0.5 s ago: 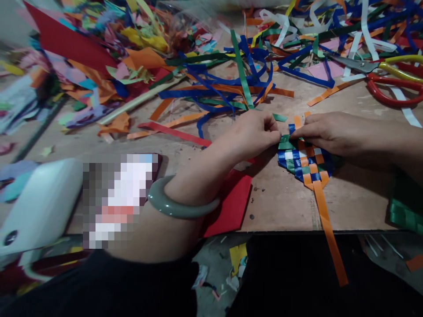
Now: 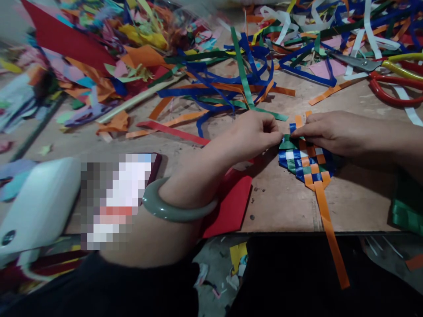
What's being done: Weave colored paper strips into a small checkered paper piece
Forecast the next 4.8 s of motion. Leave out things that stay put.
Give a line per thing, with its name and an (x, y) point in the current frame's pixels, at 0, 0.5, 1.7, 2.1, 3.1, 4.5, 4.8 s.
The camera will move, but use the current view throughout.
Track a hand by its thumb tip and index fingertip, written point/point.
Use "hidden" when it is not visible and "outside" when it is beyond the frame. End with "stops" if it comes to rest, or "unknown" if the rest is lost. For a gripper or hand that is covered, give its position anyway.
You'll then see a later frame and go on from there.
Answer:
woven checkered paper piece: (307, 160) (307, 161) (308, 160) (308, 159) (314, 155) (303, 200) (303, 200)
white charging cable: (38, 277) (38, 277) (38, 277) (38, 277) (38, 277) (142, 286) (140, 284)
left hand: (277, 139)/(273, 142) (274, 139)/(275, 141) (270, 140)/(275, 140) (272, 140)/(275, 140) (302, 121)/(302, 118) (108, 238)/(127, 245) (136, 214)/(142, 232)
right hand: (299, 141)/(289, 148) (302, 139)/(286, 147) (303, 139)/(289, 149) (304, 136)/(293, 146) (315, 124)/(310, 129) (138, 262)/(132, 283) (159, 205)/(146, 231)

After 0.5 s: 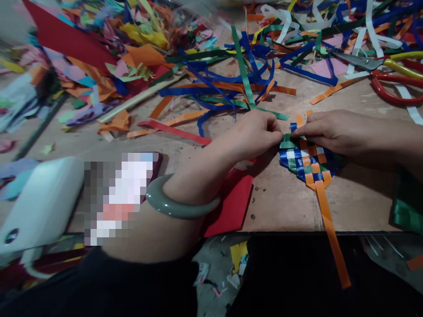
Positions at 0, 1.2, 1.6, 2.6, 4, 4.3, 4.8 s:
woven checkered paper piece: (308, 160) (309, 159) (309, 159) (315, 154) (304, 199) stops
white charging cable: (40, 275) (40, 275) (40, 275) (40, 275) (143, 284) (142, 282) (136, 286)
left hand: (275, 138)/(275, 140) (271, 140)/(276, 139) (273, 139)/(276, 140) (303, 120)/(303, 118) (109, 237)/(129, 244) (138, 212)/(143, 231) (145, 214)/(155, 222)
right hand: (303, 139)/(287, 146) (304, 138)/(290, 148) (304, 136)/(294, 146) (316, 123)/(311, 128) (139, 260)/(133, 281) (160, 204)/(147, 230) (158, 203)/(146, 229)

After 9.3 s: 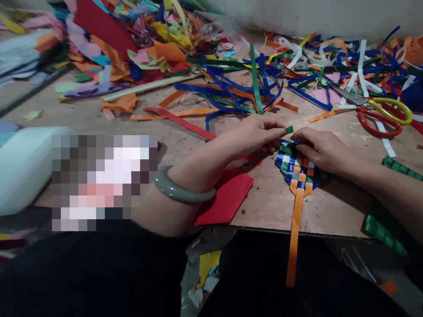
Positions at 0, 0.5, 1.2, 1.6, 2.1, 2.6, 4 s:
left hand: (280, 133)/(283, 140) (279, 140)/(277, 147) (270, 144)/(272, 150) (272, 141)/(273, 149) (276, 142)/(277, 147) (273, 142)/(274, 148) (278, 142)/(279, 145)
right hand: (299, 146)/(286, 141) (297, 146)/(283, 141) (297, 148)/(285, 147) (297, 147)/(285, 148) (296, 146)/(284, 147) (296, 151)/(287, 154) (297, 150)/(289, 155)

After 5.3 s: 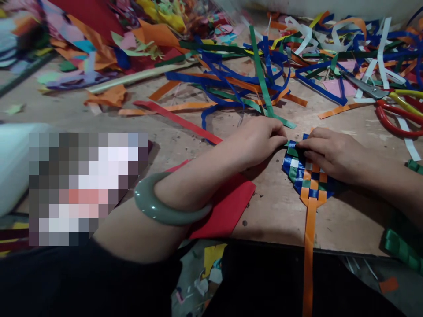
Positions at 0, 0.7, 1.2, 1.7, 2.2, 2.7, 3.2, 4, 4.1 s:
left hand: (281, 139)/(280, 147) (280, 138)/(272, 147) (284, 136)/(278, 142) (287, 158)/(282, 159) (285, 160)/(296, 144) (282, 166)/(294, 149) (283, 161)/(294, 146) (290, 162)/(296, 150) (290, 162)/(295, 150)
right hand: (304, 151)/(291, 149) (302, 152)/(294, 153) (303, 153)/(296, 155) (304, 153)/(296, 156) (305, 154)/(297, 156) (308, 148)/(291, 149) (308, 148)/(298, 154) (312, 146)/(301, 150) (313, 146)/(301, 150)

